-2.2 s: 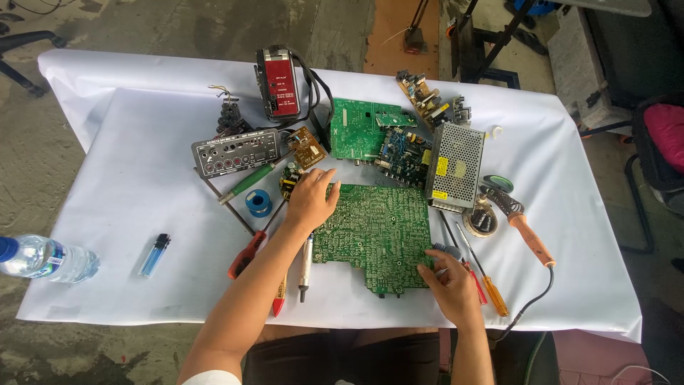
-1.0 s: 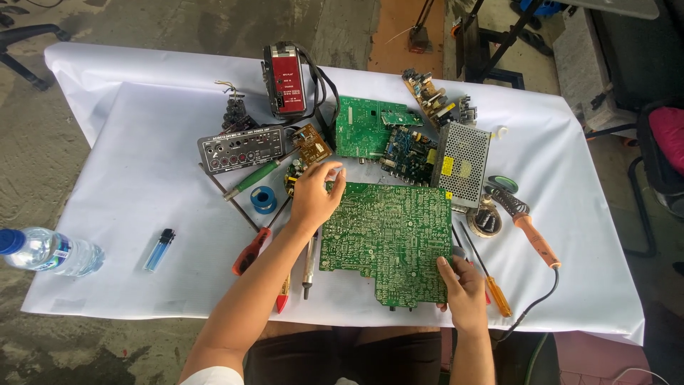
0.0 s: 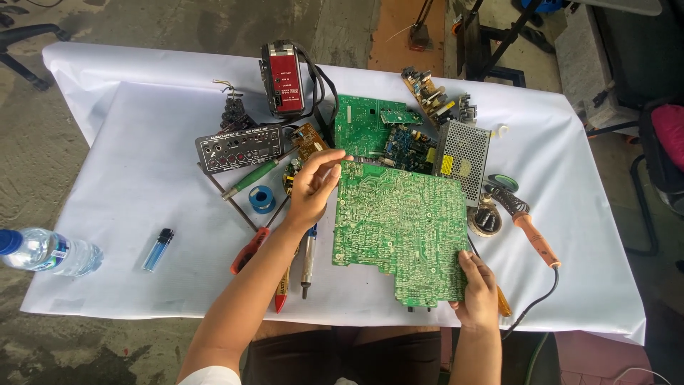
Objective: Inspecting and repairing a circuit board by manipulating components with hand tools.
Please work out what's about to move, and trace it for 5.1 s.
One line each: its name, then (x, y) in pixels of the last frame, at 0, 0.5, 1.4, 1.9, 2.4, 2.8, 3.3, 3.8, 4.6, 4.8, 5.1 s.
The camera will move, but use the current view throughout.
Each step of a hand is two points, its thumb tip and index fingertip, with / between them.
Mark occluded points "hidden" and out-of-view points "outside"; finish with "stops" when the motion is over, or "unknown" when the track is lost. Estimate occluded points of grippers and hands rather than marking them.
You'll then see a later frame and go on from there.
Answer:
large green and brown circuit board: (400, 230) (390, 209) (395, 207) (391, 209) (387, 216) (394, 210) (428, 200) (427, 206) (384, 194) (382, 192) (375, 194)
left hand: (339, 171)/(344, 156) (331, 164)/(335, 178) (349, 185)/(339, 173) (347, 180)/(337, 174) (341, 176)/(360, 180) (352, 182)/(340, 144) (350, 179)/(349, 175) (358, 186)/(350, 192) (325, 161)/(328, 161) (330, 162)/(321, 156) (334, 165)/(321, 158)
right hand: (462, 253)/(454, 264) (447, 236)/(434, 246) (438, 238)/(435, 244) (446, 243)/(443, 237) (440, 236)/(435, 235) (396, 251)/(380, 249) (387, 246)/(367, 247) (376, 244)/(349, 248) (498, 219)/(479, 191) (458, 177)/(481, 151) (415, 177)/(450, 146)

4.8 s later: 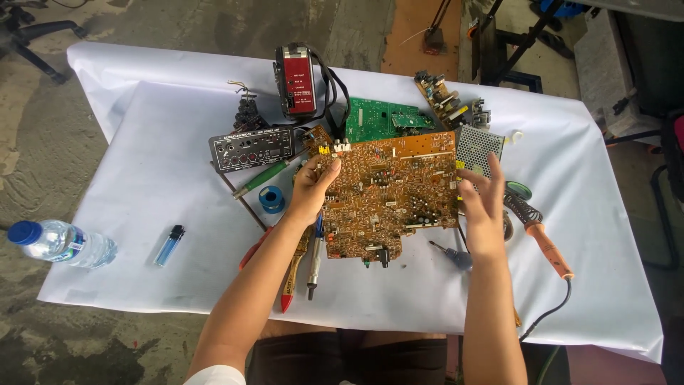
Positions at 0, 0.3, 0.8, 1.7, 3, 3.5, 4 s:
left hand: (339, 163)/(331, 157) (342, 166)/(330, 160) (332, 172)/(335, 161) (356, 197)/(326, 165) (353, 199)/(330, 169) (358, 197)/(333, 164) (370, 190)/(333, 159)
right hand: (467, 182)/(492, 157) (424, 181)/(460, 151) (435, 176)/(458, 159) (439, 179)/(462, 161) stops

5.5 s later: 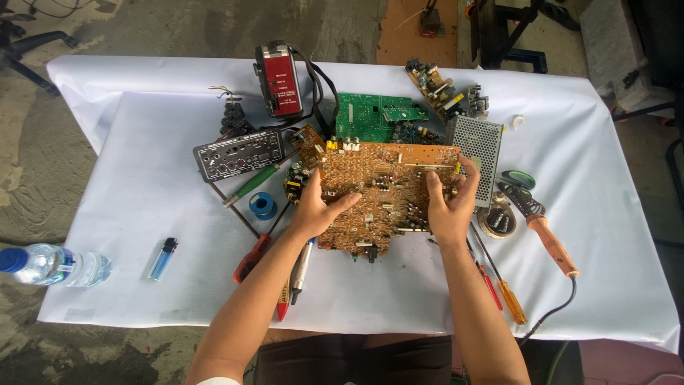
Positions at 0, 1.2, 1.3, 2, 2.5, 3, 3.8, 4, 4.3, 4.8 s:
large green and brown circuit board: (387, 195) (384, 206) (383, 211) (380, 243) (371, 250) stops
blue and silver desoldering pump: (305, 260) (305, 260) (305, 260) (305, 260) (305, 260) (305, 260) (305, 260) (308, 253) (307, 247) (336, 192)
left hand: (355, 200)/(317, 169) (353, 185)/(321, 167) (351, 187)/(322, 169) (341, 200)/(322, 201) (330, 196)/(312, 220) (333, 198)/(320, 210) (320, 257)/(298, 247) (317, 250)/(298, 245) (316, 241)/(304, 238) (354, 182)/(346, 167)
right hand: (437, 176)/(462, 159) (428, 181)/(455, 166) (424, 184)/(453, 164) (427, 202)/(437, 197) (417, 205)/(426, 201) (417, 201)/(429, 198) (428, 198)/(438, 202) (430, 198)/(438, 202) (440, 195)/(445, 202) (444, 249)/(457, 232)

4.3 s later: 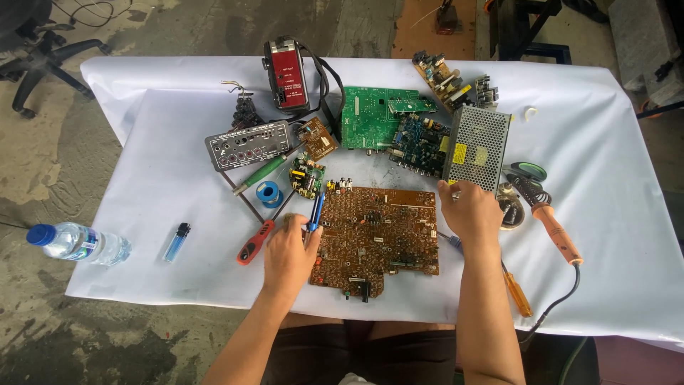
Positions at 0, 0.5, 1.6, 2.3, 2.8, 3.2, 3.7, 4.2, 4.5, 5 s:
large green and brown circuit board: (376, 238) (376, 238) (376, 238) (376, 238) (375, 237) (378, 223) (377, 218) (376, 226) (373, 233) (377, 233)
blue and silver desoldering pump: (310, 233) (333, 176) (293, 165) (306, 171) (364, 228) (384, 240) (376, 234) (380, 241) (386, 250) (393, 253)
stubby blue-grey screwdriver: (454, 242) hidden (445, 181) (437, 197) (445, 194) (454, 174) (466, 208) (475, 238) (475, 231) (493, 235)
left hand: (318, 227)/(307, 225) (352, 167)/(346, 155) (280, 149)/(313, 158) (327, 159)/(335, 167) (410, 257)/(405, 229) (404, 251)/(410, 236) (402, 250)/(406, 227) (410, 259)/(411, 243) (410, 266)/(408, 255) (417, 265)/(414, 254)
right hand: (443, 185)/(449, 193) (446, 238)/(460, 222) (442, 188)/(442, 187) (408, 206)/(445, 196) (410, 204)/(448, 201) (420, 172)/(444, 181) (407, 263)/(418, 249) (451, 236)/(464, 236) (455, 232)/(472, 234) (477, 219)/(488, 232)

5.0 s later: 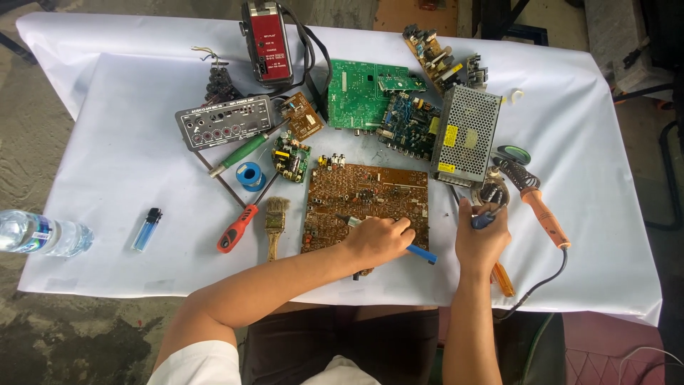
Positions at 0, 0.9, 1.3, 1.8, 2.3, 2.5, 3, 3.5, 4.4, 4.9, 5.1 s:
blue and silver desoldering pump: (389, 238) (330, 132) (337, 154) (330, 151) (304, 150) (307, 151) (304, 155) (303, 161) (313, 166) (313, 161) (320, 163)
stubby blue-grey screwdriver: (484, 218) (454, 167) (415, 151) (402, 156) (404, 157) (403, 157) (402, 159) (398, 161) (393, 166) stops
left hand: (408, 249)/(406, 238) (341, 129)/(357, 118) (348, 155)/(361, 146) (336, 151)/(353, 149) (265, 143)/(318, 168) (278, 136)/(317, 168) (271, 137)/(303, 165) (270, 147)/(311, 169) (302, 165)/(321, 183) (287, 140)/(320, 177) (302, 149)/(339, 181)
right hand: (468, 203)/(480, 215) (442, 175)/(474, 159) (398, 147)/(407, 143) (387, 154)/(401, 147) (390, 154)/(401, 148) (389, 155)/(400, 149) (388, 156)/(399, 149) (383, 157)/(396, 150) (376, 165)/(388, 155) stops

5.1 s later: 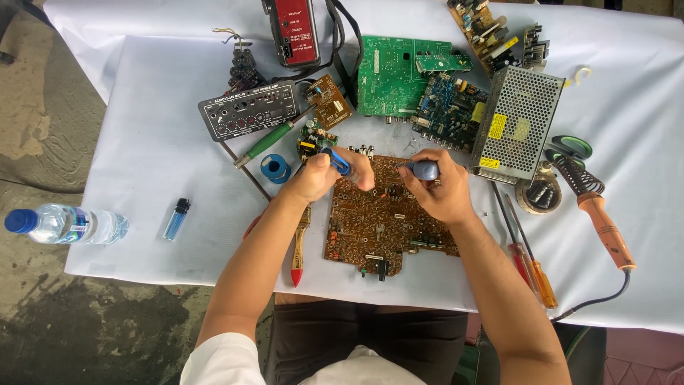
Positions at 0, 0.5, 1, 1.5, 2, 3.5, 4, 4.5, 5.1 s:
blue and silver desoldering pump: (344, 168) (342, 163) (328, 159) (343, 166) (332, 158) (340, 160) (343, 162) stops
stubby blue-grey screwdriver: (422, 169) (422, 171) (418, 174) (401, 176) (402, 170) (404, 169) (405, 166) stops
left hand: (325, 154)/(365, 186) (340, 157)/(363, 176) (304, 145)/(338, 174) (335, 158)/(356, 182) (314, 153)/(342, 171) (328, 160)/(358, 173) (332, 164)/(366, 173) (341, 169)/(372, 175) (335, 168)/(369, 173)
right hand: (402, 166)/(415, 157) (402, 168)/(414, 159) (399, 179)/(412, 162) (386, 185)/(397, 163) (388, 178)/(396, 159) (394, 173)/(398, 159) (395, 169)/(400, 154) (397, 171)/(400, 158) (396, 169)/(405, 153)

